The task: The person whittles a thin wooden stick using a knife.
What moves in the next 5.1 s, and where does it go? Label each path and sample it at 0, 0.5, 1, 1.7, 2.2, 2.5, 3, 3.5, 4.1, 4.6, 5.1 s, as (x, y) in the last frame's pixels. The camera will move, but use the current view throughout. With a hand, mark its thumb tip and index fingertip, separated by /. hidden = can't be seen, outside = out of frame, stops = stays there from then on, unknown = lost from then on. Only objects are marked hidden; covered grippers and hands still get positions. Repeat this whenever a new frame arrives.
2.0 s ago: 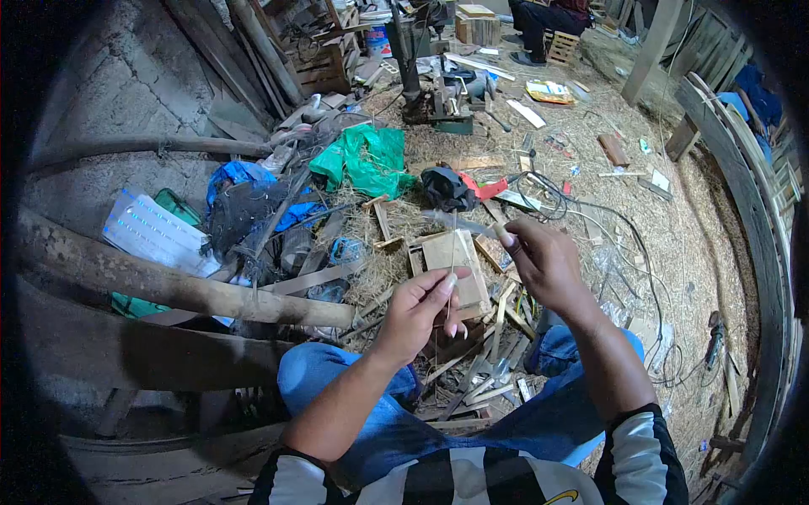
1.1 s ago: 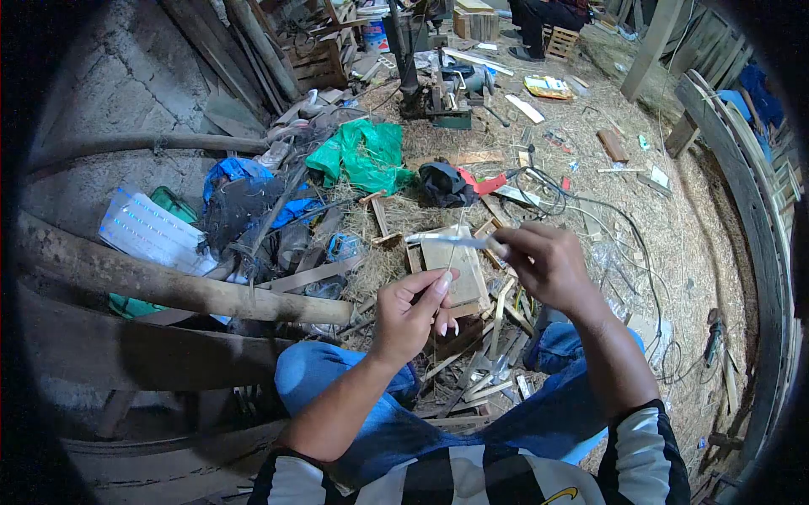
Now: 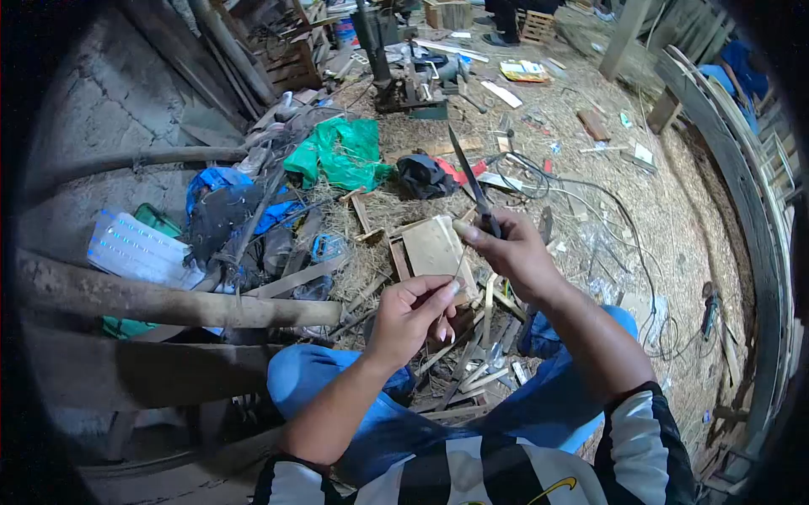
knife with dark handle: (477, 189) (428, 265) (447, 238) (443, 245) (465, 195) (436, 242) (436, 254) (448, 224) (441, 255) (461, 212) (457, 203)
thin wooden stick: (456, 274) (425, 254) (430, 256) (434, 260) (461, 276) (442, 265) (431, 265) (438, 274) (436, 271) (442, 273) (453, 271)
left hand: (450, 291)/(461, 284) (424, 278)/(430, 253) (427, 284)/(433, 256) (428, 287)/(434, 261) (456, 304)/(462, 280) (441, 286)/(446, 266) (429, 280)/(436, 262) (436, 292)/(445, 269) (434, 286)/(442, 267) (440, 292)/(450, 274) (454, 293)/(462, 277)
right hand: (464, 228)/(471, 246) (456, 266)/(465, 259) (470, 241)/(478, 236) (467, 251)/(470, 243) (464, 228)/(468, 236) (460, 247)/(471, 244) (461, 255)/(468, 245) (471, 237)/(477, 231) (462, 256)/(468, 250) (476, 224)/(485, 224) (460, 231)/(473, 242)

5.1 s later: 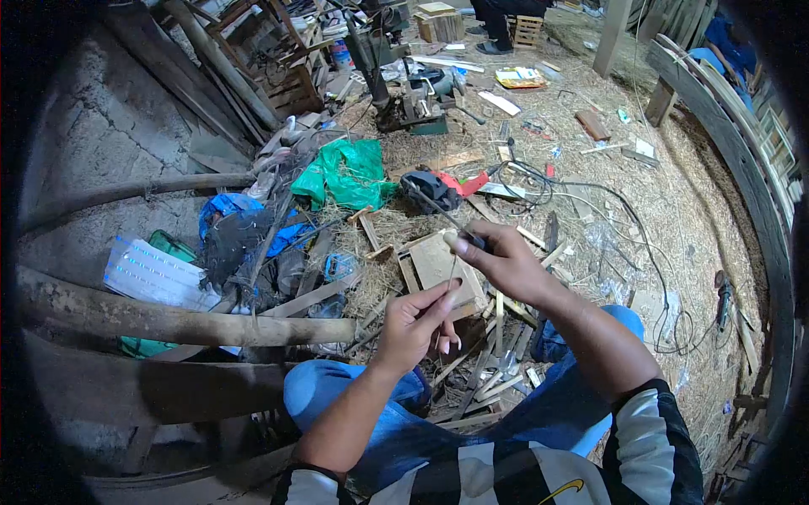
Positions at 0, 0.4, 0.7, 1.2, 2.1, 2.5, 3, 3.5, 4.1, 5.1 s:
knife with dark handle: (449, 218) (434, 258) (448, 230) (436, 248) (434, 255) (451, 230) (478, 190) (469, 203) (454, 214) (450, 223)
thin wooden stick: (450, 283) (425, 279) (425, 277) (434, 283) (432, 285) (432, 285) (452, 285) (453, 287) (420, 283) (396, 260)
left hand: (452, 303)/(460, 288) (425, 290)/(430, 265) (426, 293)/(429, 266) (435, 298)/(439, 271) (434, 299)/(438, 272) (434, 300)/(437, 273) (450, 305)/(456, 298) (451, 302)/(451, 293) (425, 284)/(432, 277) (312, 270)/(377, 265)
right hand: (452, 244)/(468, 254) (456, 259)/(475, 255) (467, 236)/(481, 237) (459, 253)/(475, 251) (460, 253)/(478, 253) (464, 244)/(471, 242) (471, 219)/(480, 234) (461, 230)/(473, 254) (444, 248)/(450, 258) (446, 249)/(462, 269)

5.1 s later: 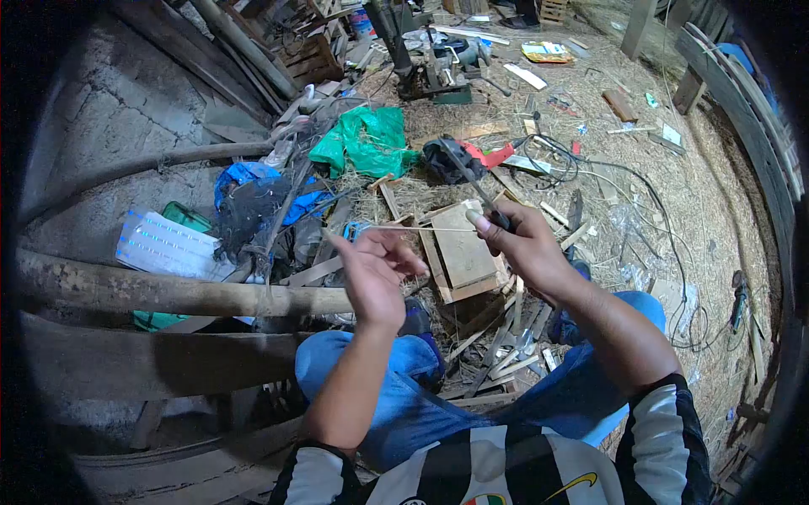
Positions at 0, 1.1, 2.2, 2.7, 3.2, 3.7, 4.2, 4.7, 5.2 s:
knife with dark handle: (479, 191) (442, 253) (452, 236) (453, 237) (467, 208) (450, 244) (469, 210) (466, 220) (450, 244)
thin wooden stick: (420, 229) (439, 243) (447, 246) (445, 247) (447, 251) (449, 250) (452, 255) (445, 248) (451, 258)
left hand: (328, 237)/(398, 233) (441, 264)/(446, 241) (447, 269)/(451, 244) (445, 264)/(452, 242) (447, 268)/(455, 242) (446, 265)/(456, 239) (449, 270)/(463, 245) (440, 259)/(456, 239) (453, 266)/(464, 247)
right hand: (474, 218)/(489, 241) (472, 256)/(486, 245) (481, 237)/(491, 227) (479, 241)/(490, 235) (487, 217)/(499, 215) (477, 246)/(487, 236) (485, 220)/(498, 219) (485, 221)/(501, 219) (477, 241)/(488, 234)

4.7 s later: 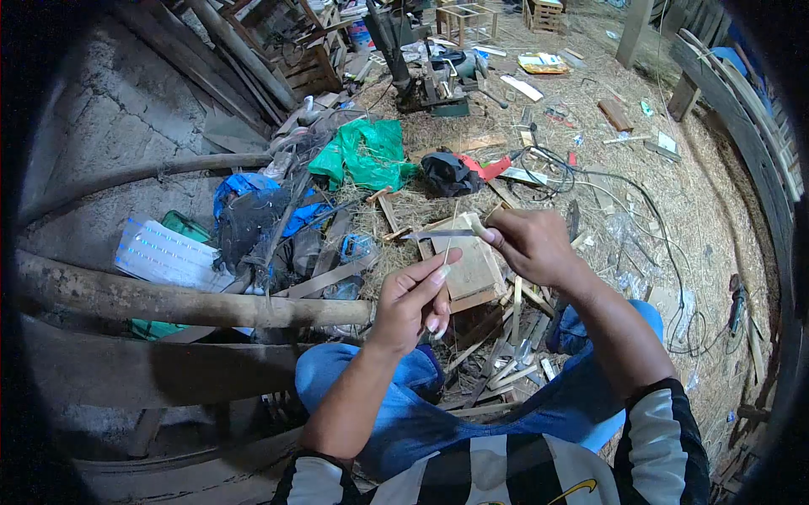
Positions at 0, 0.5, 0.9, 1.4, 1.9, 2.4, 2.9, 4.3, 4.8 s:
knife with dark handle: (465, 234) (450, 257) (480, 207) (457, 249) (458, 238) (464, 232) (477, 220) (463, 233) (448, 253)
thin wooden stick: (445, 261) (451, 271) (461, 274) (457, 272) (457, 273) (457, 270) (459, 274) (456, 269) (447, 271)
left hand: (440, 272)/(456, 253) (453, 279)/(463, 260) (462, 285)/(472, 264) (458, 283)/(470, 264) (459, 280)/(468, 260) (457, 280)/(467, 260) (457, 286)/(471, 265) (457, 277)/(461, 255) (448, 283)/(454, 241)
right hand: (484, 235)/(500, 233) (477, 254)/(487, 247) (498, 211)/(511, 216) (478, 252)/(493, 246) (478, 244)/(492, 238) (488, 232)/(499, 229) (491, 224)/(501, 224) (485, 239)/(492, 236) (477, 259)/(487, 250)

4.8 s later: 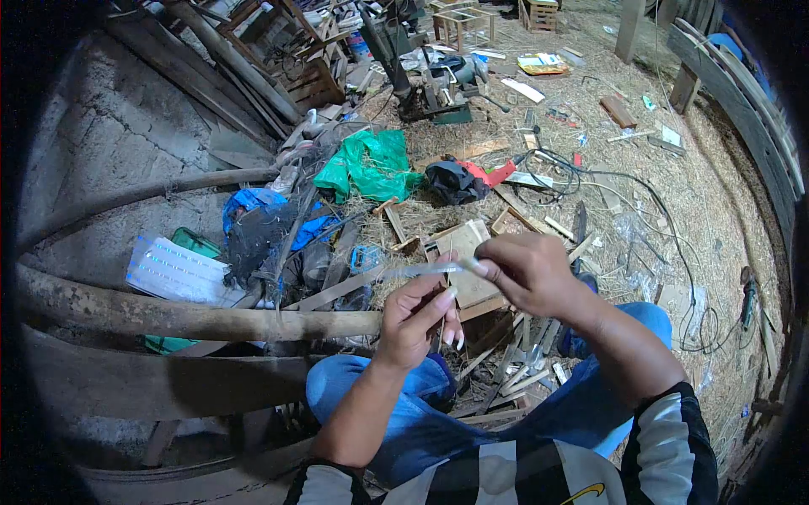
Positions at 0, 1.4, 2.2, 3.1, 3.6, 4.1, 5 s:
knife with dark handle: (447, 268) (447, 274) (472, 237) (460, 250) (461, 248) (449, 273) (457, 259)
right hand: (476, 272)/(487, 263) (475, 278)/(480, 265) (490, 244)/(497, 234) (486, 254)/(491, 245) (484, 252)/(495, 243) (479, 270)/(488, 260) (490, 251)/(495, 243)

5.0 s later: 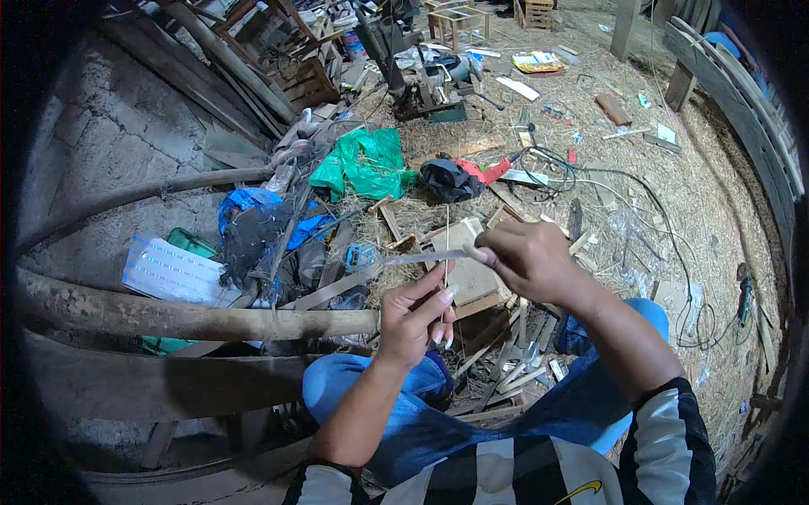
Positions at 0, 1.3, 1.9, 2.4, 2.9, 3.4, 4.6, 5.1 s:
knife with dark handle: (453, 255) (486, 187) (452, 249) (442, 275) (449, 261) (454, 252) (467, 226) (457, 246)
thin wooden stick: (446, 274) (472, 279) (443, 262) (443, 262) (444, 266) (439, 268) (448, 272) (450, 271)
left hand: (448, 292)/(451, 262) (469, 299)/(473, 278) (443, 291)/(445, 260) (448, 290)/(452, 263) (447, 292)/(451, 263) (441, 289)/(446, 261) (450, 293)/(454, 265) (453, 292)/(455, 265)
right hand: (485, 247)/(490, 239) (476, 227)/(484, 241) (473, 253)/(484, 247) (472, 271)/(480, 264) (475, 260)/(484, 253) (475, 253)/(488, 248) (484, 231)/(494, 227) (480, 247)/(490, 241)

